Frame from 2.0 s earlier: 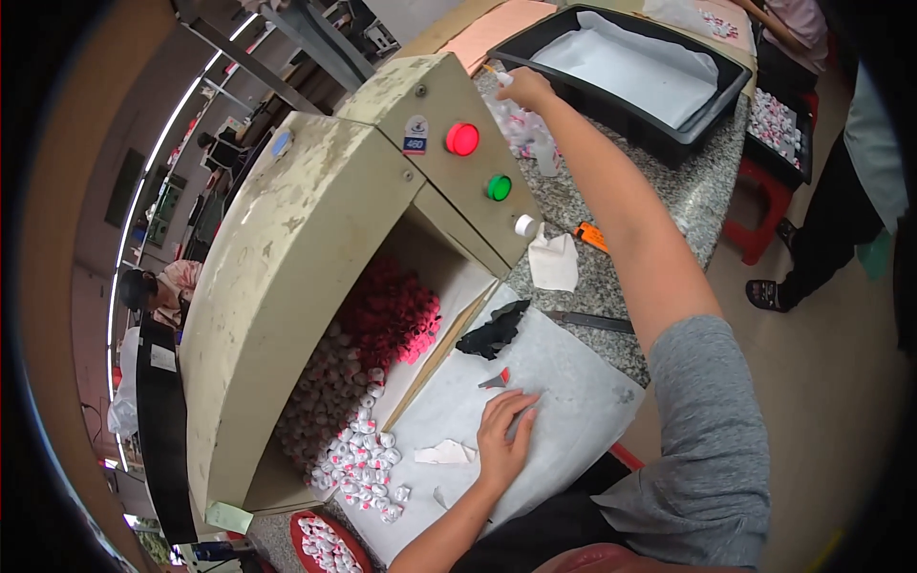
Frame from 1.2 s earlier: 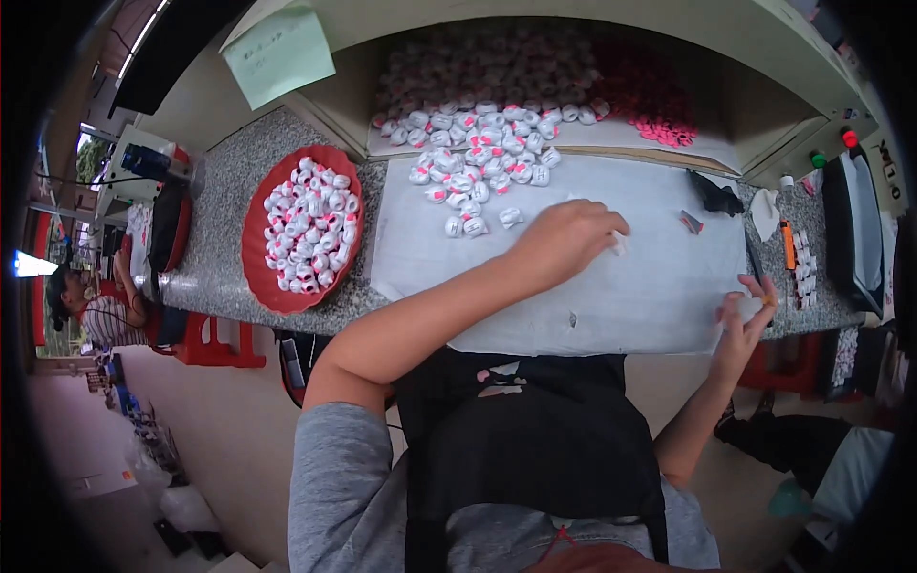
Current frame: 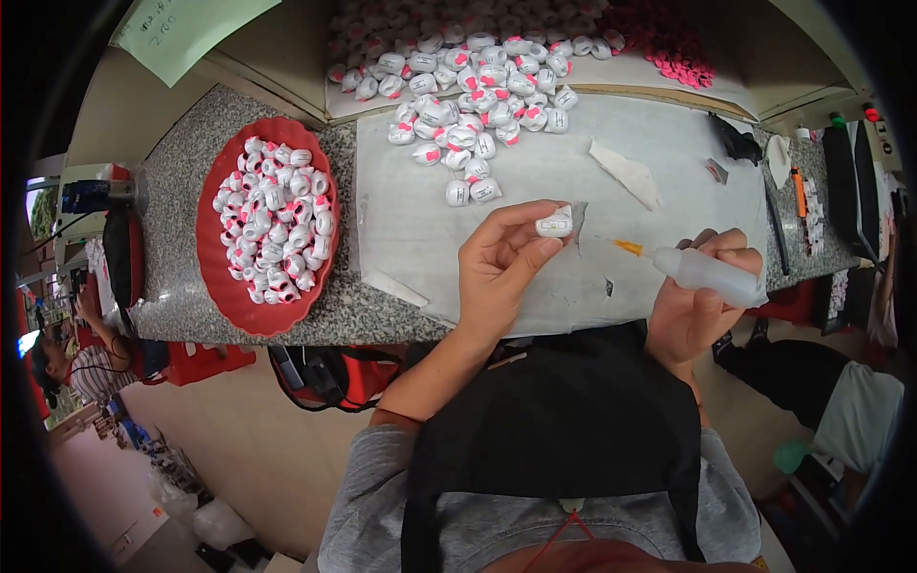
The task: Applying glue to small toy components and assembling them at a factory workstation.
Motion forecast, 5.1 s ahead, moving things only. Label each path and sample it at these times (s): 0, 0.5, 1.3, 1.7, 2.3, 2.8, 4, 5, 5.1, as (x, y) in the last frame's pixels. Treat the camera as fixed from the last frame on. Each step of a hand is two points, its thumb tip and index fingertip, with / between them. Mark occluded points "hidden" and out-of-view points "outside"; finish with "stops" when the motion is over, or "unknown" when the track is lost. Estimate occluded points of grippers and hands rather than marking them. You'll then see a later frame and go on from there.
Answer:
glue bottle with orange needle tip: (705, 275) (665, 304) (662, 306) (660, 307) (664, 308) (653, 308) (655, 57) (673, 251) (673, 251)
small white toy shoe: (555, 222) (565, 227) hidden hidden (570, 231) (573, 236) (548, 222) (562, 227) (562, 228)
right hand: (704, 290)/(726, 251) (633, 336)/(686, 292) (633, 325)/(684, 294) (629, 327)/(680, 296) (638, 323)/(686, 297) (621, 326)/(673, 296) (651, 68)/(660, 55) (623, 240)/(625, 224) (622, 243)/(626, 229)

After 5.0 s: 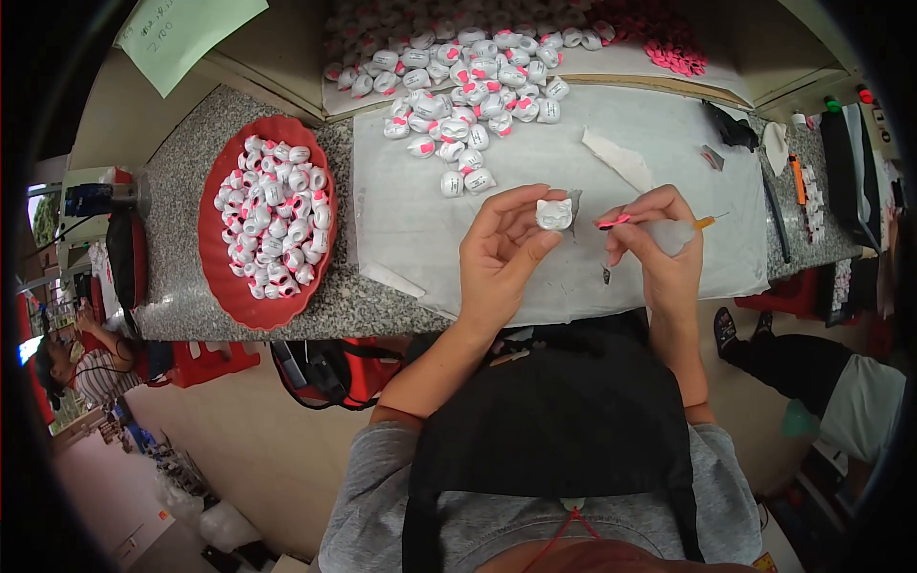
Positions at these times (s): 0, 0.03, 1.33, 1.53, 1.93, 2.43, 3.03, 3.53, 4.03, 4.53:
glue bottle with orange needle tip: (668, 235) (667, 235) (629, 243) (636, 249) (638, 254) (642, 252) (638, 254) (648, 258) (657, 285) (832, 221)
small white toy shoe: (555, 213) (554, 215) (577, 240) (580, 248) (580, 255) (584, 249) (579, 251) (594, 259) (613, 276) (821, 208)
small pink toy sole: (613, 221) (611, 223) (577, 252) (580, 260) (581, 267) (584, 261) (580, 264) (594, 270) (611, 290) hidden
left hand: (556, 237)/(542, 194) (556, 238)/(542, 194) (565, 261)/(570, 226) (569, 265)/(574, 236) (568, 266)/(573, 242) unknown
right hand: (617, 226)/(618, 209) (616, 228)/(619, 214) (579, 259)/(577, 219) (583, 261)/(582, 227) (584, 267)/(584, 235) (593, 266)/(585, 228) (584, 268)/(582, 230) (596, 272)/(592, 235) (619, 300)/(619, 267) (821, 212)/(825, 213)

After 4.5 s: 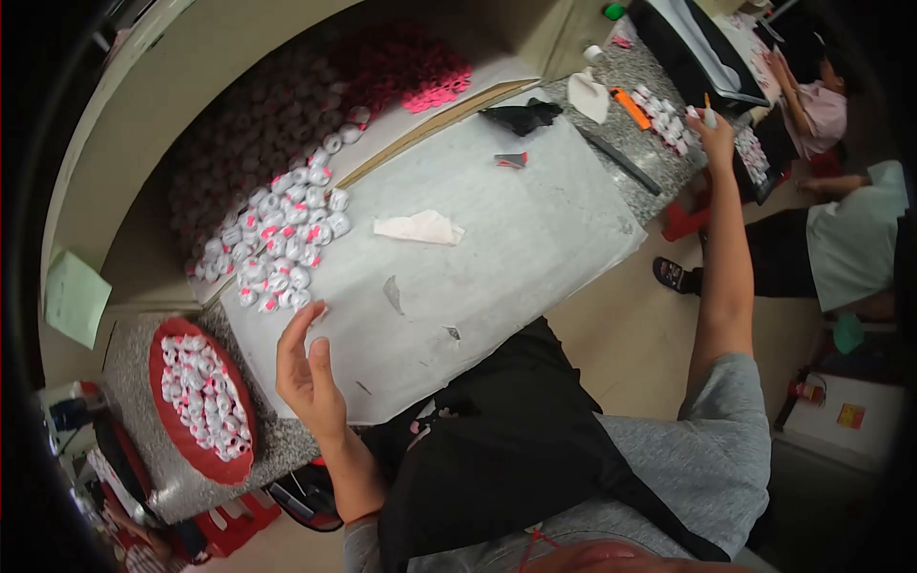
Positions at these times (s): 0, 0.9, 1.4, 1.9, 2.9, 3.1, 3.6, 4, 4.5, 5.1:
glue bottle with orange needle tip: (709, 119) (498, 265) (438, 290) (484, 262) (458, 347) (463, 348) (458, 348) (461, 345) (451, 348) (455, 354)
small white toy shoe: (326, 303) (331, 307) (358, 306) (372, 308) (381, 314) stops
left hand: (323, 334)/(310, 306) (335, 316)/(326, 299) (360, 316)/(349, 300) (379, 319)/(370, 294) (398, 330)/(371, 297) (397, 329)/(369, 297) (400, 331)/(373, 298) stops
right hand: (693, 119)/(699, 116) (495, 277)/(485, 237) (438, 306)/(425, 267) (482, 277)/(494, 237) (441, 386)/(469, 328) (446, 384)/(473, 331) (441, 382)/(468, 331) (446, 378)/(474, 327) (436, 379)/(463, 330) (439, 385)/(460, 338)

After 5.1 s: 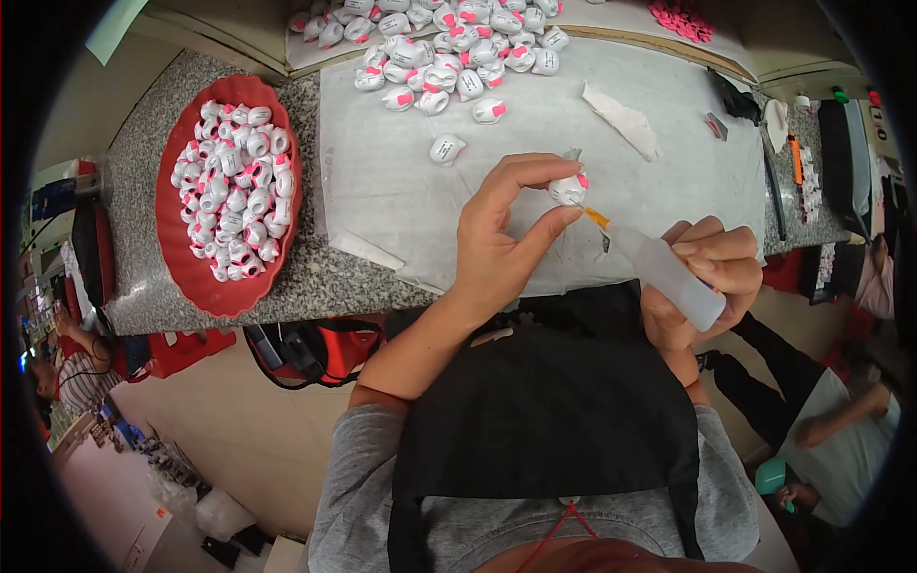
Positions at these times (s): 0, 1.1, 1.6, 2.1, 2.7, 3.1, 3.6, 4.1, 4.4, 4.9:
glue bottle with orange needle tip: (673, 279) (719, 215) (656, 1) (701, 98) (675, 208) (655, 205) (651, 209) (646, 225) (649, 234) (647, 224)
small white toy shoe: (569, 188) (536, 173) (536, 173) (537, 173) (563, 183) (574, 187) (577, 196) (590, 219) (592, 230) (589, 210)
small pink toy sole: hidden hidden hidden (652, 81) (603, 210) (578, 205) (575, 208) (585, 230) (590, 243) (584, 223)
left hand: (574, 213)/(571, 169) (548, 203)/(531, 157) unknown
right hand: (623, 303)/(695, 267) (696, 215)/(731, 200) (650, 7)/outside (651, 94)/(647, 71) (619, 212)/(630, 201) (598, 210)/(604, 202) (598, 210)/(609, 200) (588, 235)/(587, 188) (590, 249)/(588, 205) (592, 232)/(586, 188)

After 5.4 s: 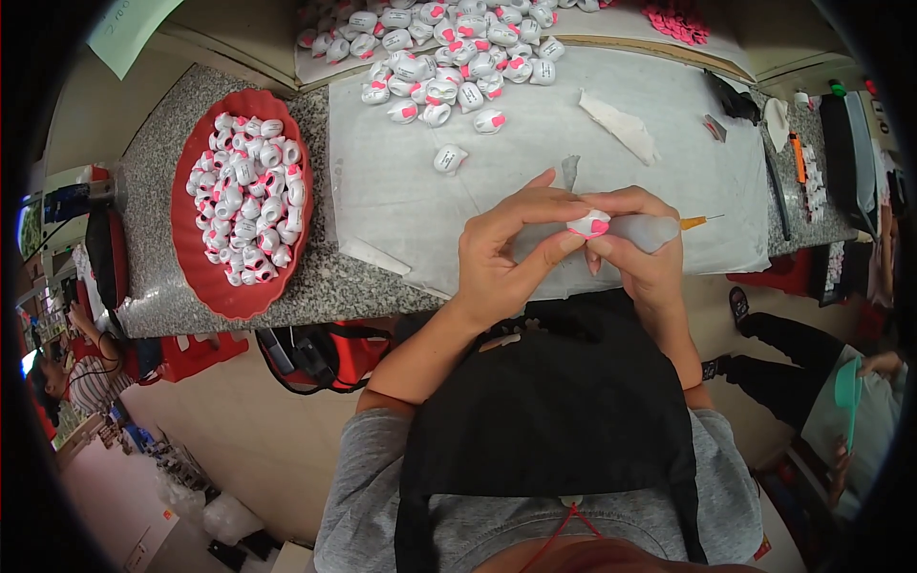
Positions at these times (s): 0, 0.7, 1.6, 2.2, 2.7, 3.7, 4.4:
glue bottle with orange needle tip: (645, 231) (647, 225) (630, 210) (660, 208) (652, 204) (685, 274) (670, 284)
small white toy shoe: (589, 223) (592, 220) (582, 211) (292, 186) hidden hidden hidden
small white toy shoe: (450, 159) (450, 159) (450, 159) (450, 159) (444, 169) (559, 182) (561, 186)
left hand: (575, 241)/(575, 209) (579, 243)/(584, 206) (578, 232)/(578, 193) (316, 195)/(286, 175) (456, 171)/(466, 151) (558, 206)/(546, 151) (559, 212)/(552, 158)
right hand: (593, 240)/(586, 201) (595, 241)/(588, 199) (591, 226)/(571, 185) (616, 209)/(609, 154) (650, 216)/(644, 173) (649, 303)/(705, 255) (621, 303)/(687, 267)

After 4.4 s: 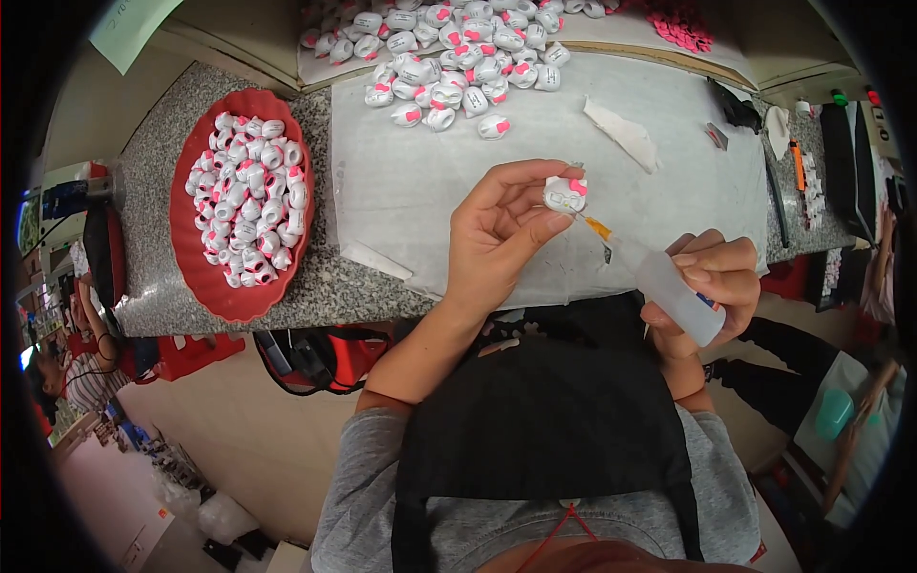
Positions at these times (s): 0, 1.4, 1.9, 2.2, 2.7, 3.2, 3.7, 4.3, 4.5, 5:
glue bottle with orange needle tip: (673, 294) (669, 293) (673, 292) (677, 285) (696, 259) (694, 33) (633, 9) (658, 149) (648, 170) (665, 223)
small white toy shoe: (566, 193) (573, 202) (569, 198) (568, 197) (558, 192) (546, 185) (551, 189) (567, 197) (569, 195) (575, 199)
small pink toy sole: hidden hidden hidden hidden hidden hidden hidden (598, 145) (592, 176) (588, 226)
left hand: (563, 220)/(557, 165) (574, 228)/(569, 177) (571, 226)/(563, 174) (569, 222)/(561, 168) (561, 218)/(550, 167) (551, 209)/(537, 162) (556, 214)/(545, 166) (567, 221)/(558, 169) (573, 223)/(567, 171) (567, 216)/(575, 181)
right hand: (624, 312)/(690, 277) (622, 305)/(688, 275) (625, 306)/(688, 276) (633, 298)/(694, 270) (655, 268)/(711, 238) (674, 33)/(688, 35) (628, 17)/(634, 2) (622, 148)/(619, 140) (596, 188)/(592, 180) (612, 229)/(618, 218)

